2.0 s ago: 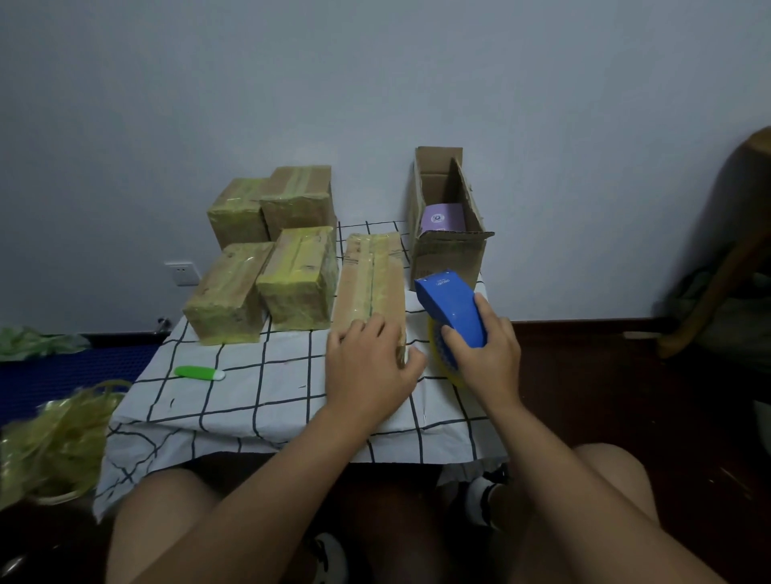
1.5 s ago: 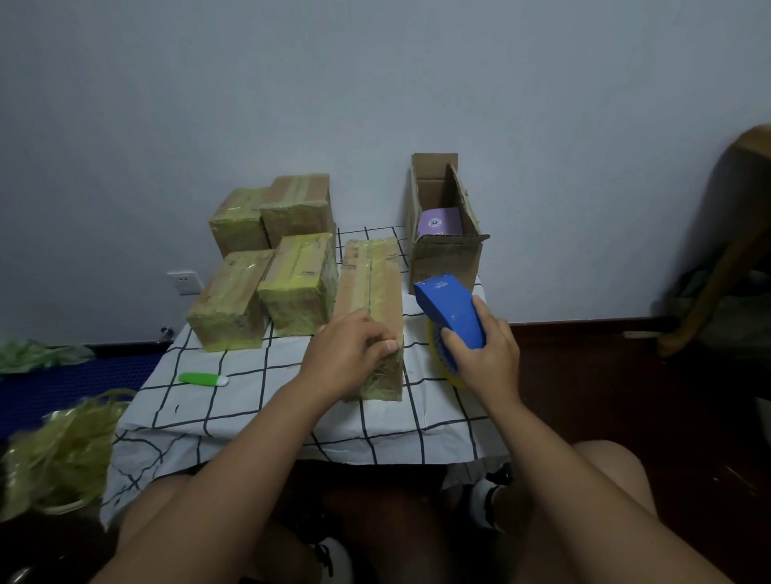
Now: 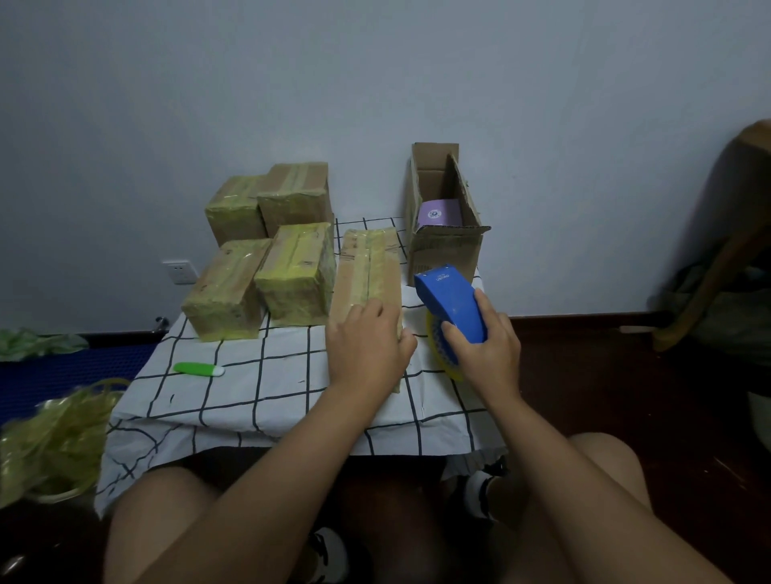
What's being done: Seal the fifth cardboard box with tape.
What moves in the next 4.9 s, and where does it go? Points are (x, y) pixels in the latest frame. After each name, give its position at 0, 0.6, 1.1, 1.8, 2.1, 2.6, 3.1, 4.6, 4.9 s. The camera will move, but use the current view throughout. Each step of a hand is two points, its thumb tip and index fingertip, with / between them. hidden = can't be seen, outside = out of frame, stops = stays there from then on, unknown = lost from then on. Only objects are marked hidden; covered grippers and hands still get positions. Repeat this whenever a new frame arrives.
left hand: (404, 325)/(390, 328) (395, 326)/(390, 332) (406, 341)/(387, 336) (414, 341)/(386, 341) (400, 343)/(384, 344) (385, 331)/(388, 330) (385, 339)/(389, 324) (365, 329)/(363, 318) (364, 335)/(362, 317)

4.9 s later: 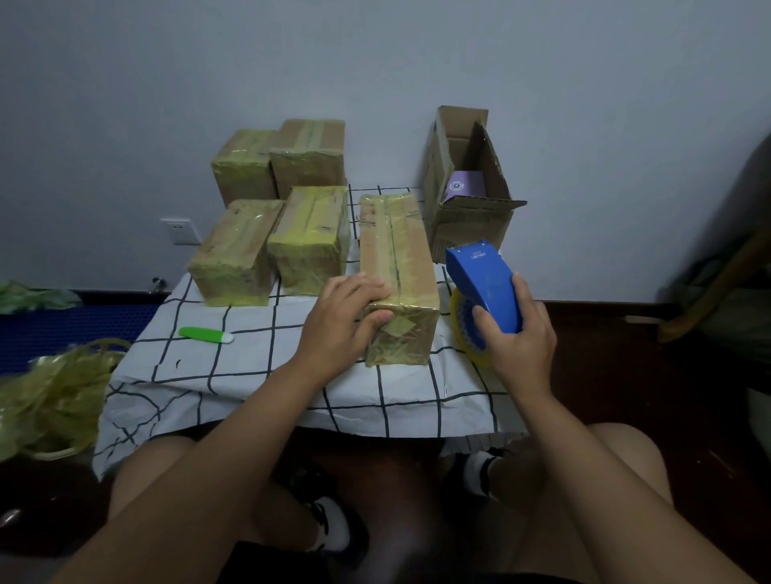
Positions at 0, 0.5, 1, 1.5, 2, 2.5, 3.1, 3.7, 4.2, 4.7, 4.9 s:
left hand: (389, 310)/(386, 291) (379, 310)/(375, 278) (357, 320)/(342, 295) (373, 328)/(363, 312) (361, 315)/(360, 323) (361, 312)/(348, 286) (361, 304)/(360, 290) (358, 298)/(372, 289) (369, 304)/(374, 298) (404, 292)/(389, 301) (403, 295)/(392, 297)

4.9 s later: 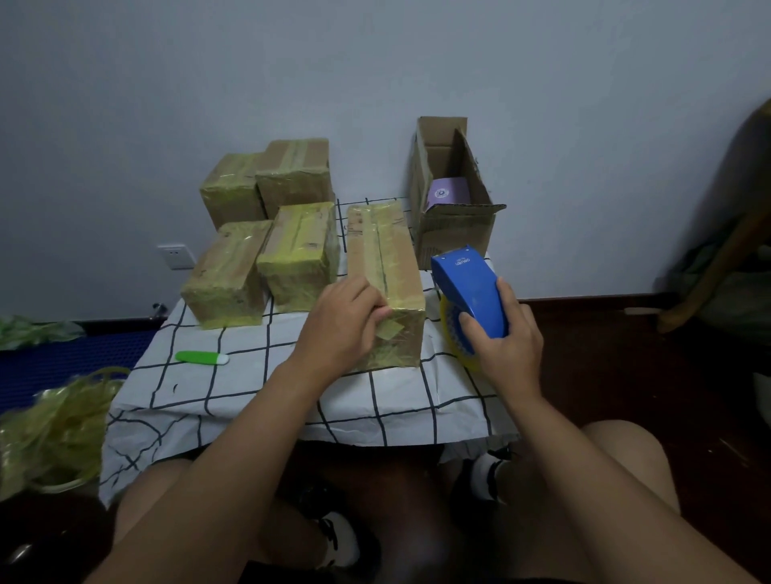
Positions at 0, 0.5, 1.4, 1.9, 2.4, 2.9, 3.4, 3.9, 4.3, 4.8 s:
taped cardboard box: (384, 279) (384, 276) (368, 313) (406, 334) (443, 330) (422, 319) (394, 297) (390, 291) stops
blue tape dispenser with yellow tape: (467, 300) (467, 299) (472, 296) (542, 247) (622, 217) (563, 237) (491, 255) (468, 271) (482, 291) (469, 301)
left hand: (387, 306)/(377, 309) (414, 302)/(403, 308) (396, 359)/(383, 342) (346, 367)/(375, 326) (408, 326)/(440, 303) (444, 357)/(433, 331) (375, 320)/(383, 302) (371, 299)/(378, 292) (373, 285)/(379, 271) (375, 285)/(378, 293)
right hand: (466, 316)/(504, 276) (465, 315)/(502, 276) (468, 299)/(503, 268) (546, 240)/(599, 206) (631, 210)/(696, 171) (573, 232)/(627, 189) (495, 260)/(534, 204) (477, 277)/(500, 221) (507, 297)/(507, 231) (495, 308)/(477, 238)

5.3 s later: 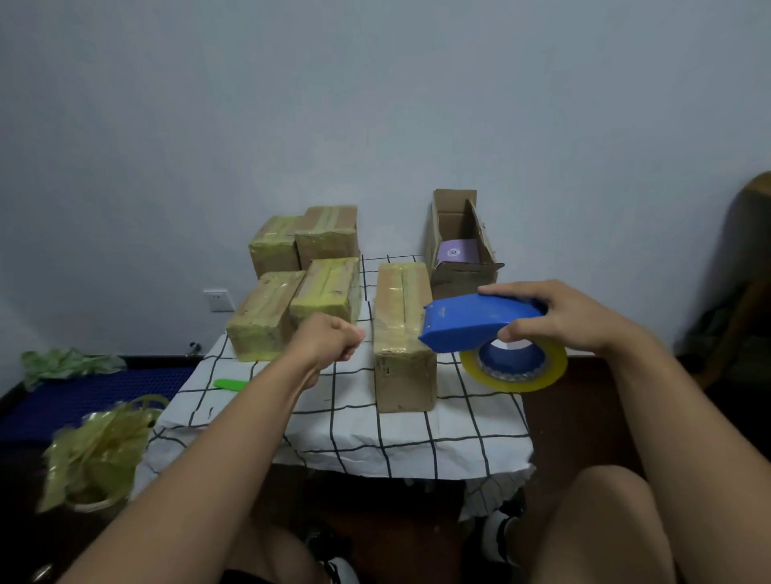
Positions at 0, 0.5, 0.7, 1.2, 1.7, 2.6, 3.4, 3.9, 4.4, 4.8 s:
blue tape dispenser with yellow tape: (492, 336) (500, 337) (501, 341) (494, 352) (485, 355) (493, 341) (458, 341) stops
left hand: (361, 337)/(356, 347) (375, 343)/(374, 348) (378, 343)/(374, 348) (412, 345)/(408, 313) (395, 371)/(416, 338) (434, 342)/(424, 352) (417, 341)/(417, 326) (397, 382)/(356, 326) (347, 357)/(352, 331) (365, 339)/(377, 342)
right hand: (501, 334)/(475, 292) (507, 331)/(480, 298) (506, 335)/(481, 300) (503, 347)/(478, 315) (496, 354)/(475, 318) (480, 332)/(486, 298) (454, 351)/(489, 320) stops

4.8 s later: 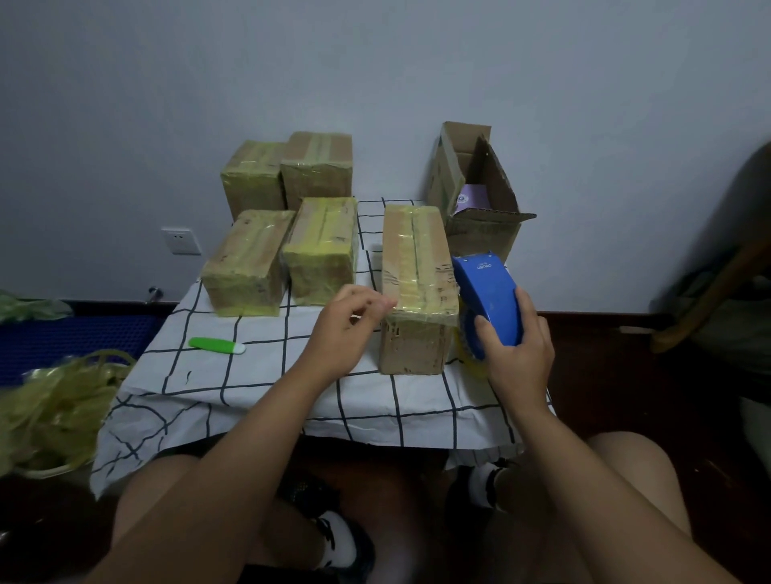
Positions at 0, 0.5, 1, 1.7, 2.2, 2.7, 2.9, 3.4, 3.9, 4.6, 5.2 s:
left hand: (387, 298)/(400, 301) (396, 316)/(398, 309) (392, 319)/(393, 307) (403, 338)/(399, 311) (424, 320)/(411, 308) (446, 309)/(414, 309) (440, 316)/(409, 312) (453, 317)/(423, 289) (453, 319)/(442, 314) (457, 320)/(447, 317) (449, 324)/(446, 316)

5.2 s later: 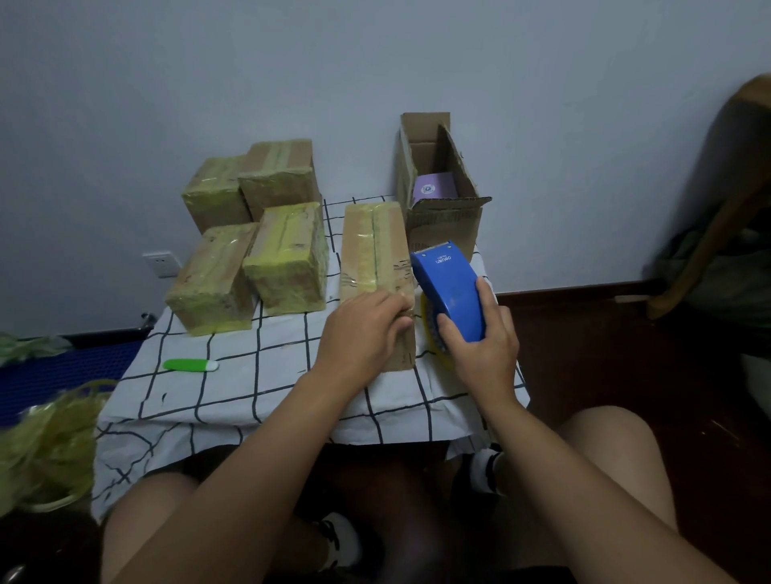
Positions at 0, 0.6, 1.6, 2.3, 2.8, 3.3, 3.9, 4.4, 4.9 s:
left hand: (407, 319)/(404, 311) (387, 315)/(385, 300) (343, 325)/(347, 327) (358, 320)/(357, 299) (351, 322)/(356, 299) (353, 320)/(356, 302) (345, 317)/(353, 310) (367, 313)/(365, 284) (391, 319)/(383, 309)

